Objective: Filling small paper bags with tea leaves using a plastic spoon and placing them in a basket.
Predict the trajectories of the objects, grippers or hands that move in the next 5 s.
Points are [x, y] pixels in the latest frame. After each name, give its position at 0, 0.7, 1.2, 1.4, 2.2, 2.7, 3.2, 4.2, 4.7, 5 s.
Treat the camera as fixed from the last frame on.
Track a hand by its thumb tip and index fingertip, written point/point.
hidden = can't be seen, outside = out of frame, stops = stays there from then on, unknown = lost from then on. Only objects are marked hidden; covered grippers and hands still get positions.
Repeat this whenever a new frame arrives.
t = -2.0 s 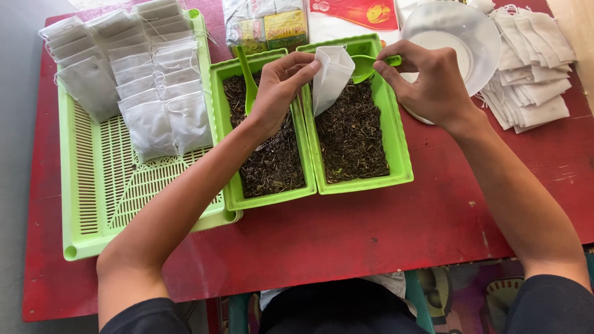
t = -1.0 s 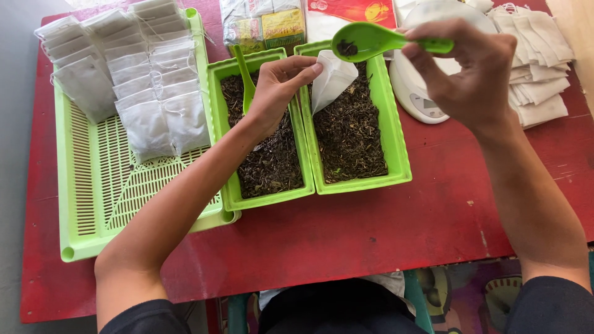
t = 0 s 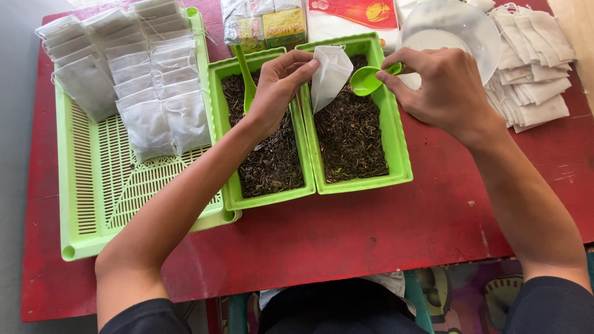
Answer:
white paper tea bag: [329, 77] [330, 77] [331, 79] [331, 77] [337, 90] [354, 57] [348, 64] [358, 63] [362, 76] [353, 78]
green plastic spoon: [379, 76] [396, 48] [382, 46] [386, 40] [359, 143] stops
left hand: [316, 66]/[320, 63] [318, 67]/[321, 64] [319, 68]/[323, 64] [319, 67]/[323, 64] [329, 80]/[339, 74] [340, 98]/[347, 79] [347, 101]/[345, 72] [342, 90]/[339, 82] [346, 106]/[338, 82] [347, 100]/[341, 85]
right hand: [382, 76]/[388, 65] [403, 38]/[412, 32] [386, 62]/[393, 53] [387, 57]/[392, 52] [351, 103]/[344, 64] [356, 82]/[361, 74] [346, 96]/[356, 86] [355, 89]/[354, 90] [358, 97]/[356, 88] [350, 105]/[354, 94]

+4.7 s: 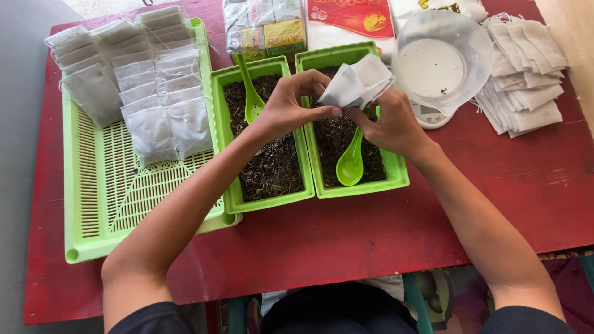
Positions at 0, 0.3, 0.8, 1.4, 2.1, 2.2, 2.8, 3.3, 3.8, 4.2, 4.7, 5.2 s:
white paper tea bag: [356, 84] [347, 87] [351, 74] [351, 73] [351, 76] [350, 76] [351, 78] [354, 76] [356, 76] [347, 83] [351, 78] [341, 71]
left hand: [341, 113]/[333, 90] [341, 107]/[336, 94] [340, 109]/[336, 96] [340, 107]/[336, 95] [342, 107]/[335, 98] [342, 108]/[334, 98] [339, 107]/[333, 98] [342, 104]/[339, 99] [339, 104]/[339, 104] [338, 95]/[337, 101] [337, 95]/[334, 102] [338, 91]/[338, 89]

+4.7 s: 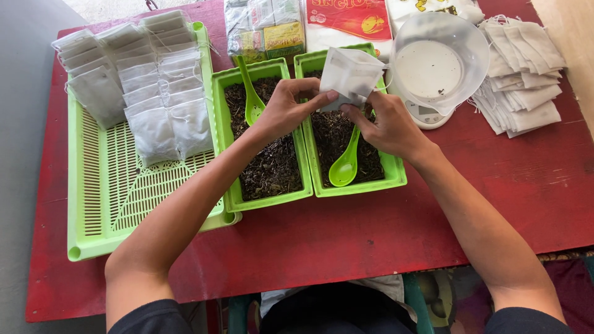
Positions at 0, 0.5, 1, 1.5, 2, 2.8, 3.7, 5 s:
white paper tea bag: [349, 78] [339, 71] [347, 85] [341, 87] [352, 98] [340, 90] stops
left hand: [336, 94]/[333, 101] [336, 90]/[336, 88] [334, 95]/[339, 94] [335, 103]/[333, 104] [337, 109]/[340, 97] [336, 100]/[339, 93] [338, 109]/[338, 99] [327, 101]/[327, 74]
right hand: [347, 109]/[351, 103] [344, 108]/[349, 90] [349, 98]/[349, 105] [344, 106]/[351, 109] [344, 101]/[340, 103] [345, 113]/[346, 94] [342, 109]/[349, 105] [343, 116]/[357, 102]

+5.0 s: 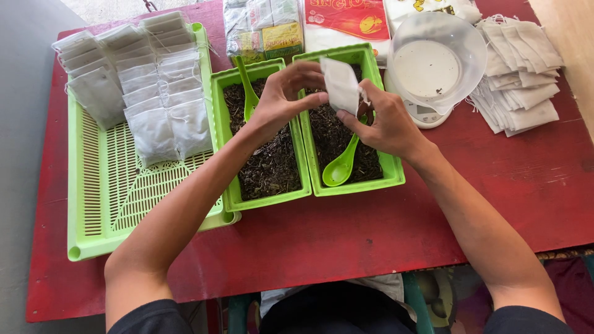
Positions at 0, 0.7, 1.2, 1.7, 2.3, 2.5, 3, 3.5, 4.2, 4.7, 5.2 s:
white paper tea bag: [342, 87] [343, 96] [340, 97] [341, 95] [355, 91] [353, 92] [366, 78] [437, 35] [458, 43] stops
left hand: [325, 100]/[324, 73] [339, 102]/[334, 91] [336, 102]/[332, 95] [327, 95]/[328, 88] [349, 127]/[348, 76] [352, 124]/[351, 74] [358, 92]/[350, 101] [431, 46]/[423, 44] [423, 51]/[418, 30] [428, 59]/[436, 47] [432, 48]/[435, 28]
right hand: [341, 115]/[355, 102] [333, 125]/[350, 107] [333, 126]/[336, 107] [345, 108]/[352, 104] [357, 97]/[372, 95] [352, 108]/[372, 94] [380, 76]/[392, 78] [453, 15]/[465, 10] [459, 43]/[482, 10] [468, 56]/[463, 30] [438, 117]/[508, 31]

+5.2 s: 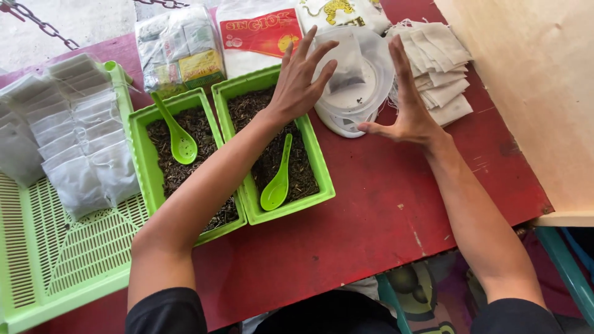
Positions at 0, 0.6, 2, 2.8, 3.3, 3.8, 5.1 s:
left hand: [337, 63]/[339, 43] [333, 61]/[337, 46] [344, 70]/[348, 64] [324, 50]/[319, 62] [328, 55]/[323, 65] [328, 53]/[330, 57] [335, 66]/[342, 54]
right hand: [355, 127]/[392, 45] [365, 120]/[386, 51] [386, 91]/[366, 74] [386, 92]/[360, 80] [384, 91]/[360, 79] [382, 92]/[359, 79] [376, 90]/[359, 83]

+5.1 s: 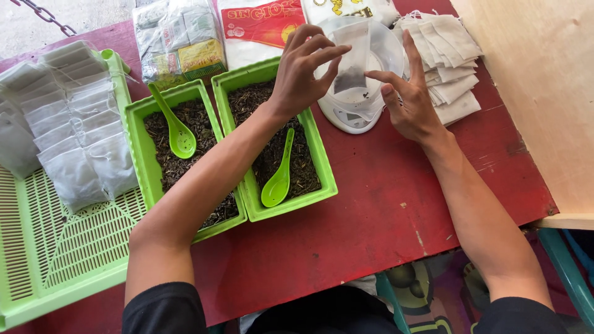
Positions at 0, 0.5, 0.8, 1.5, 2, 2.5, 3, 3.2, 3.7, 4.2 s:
white paper tea bag: [351, 58] [340, 39] [338, 43] [356, 50] [355, 77] [274, 106] [162, 141] [99, 164] [79, 195] [97, 187]
left hand: [341, 59]/[349, 47] [329, 44]/[337, 23] [327, 49]/[334, 24] [341, 40]/[348, 35] [351, 86]/[347, 44] [284, 123]/[282, 110] [176, 156]/[172, 148] [116, 168]/[103, 169] [98, 201]/[88, 203] [113, 192]/[69, 190]
right hand: [383, 85]/[365, 77] [375, 88]/[367, 73] [376, 87]/[368, 72] [382, 82]/[379, 55] [364, 84]/[369, 78] [291, 121]/[299, 111] [194, 139]/[197, 126] [134, 153]/[119, 133] [89, 176]/[93, 174] [120, 158]/[116, 155]

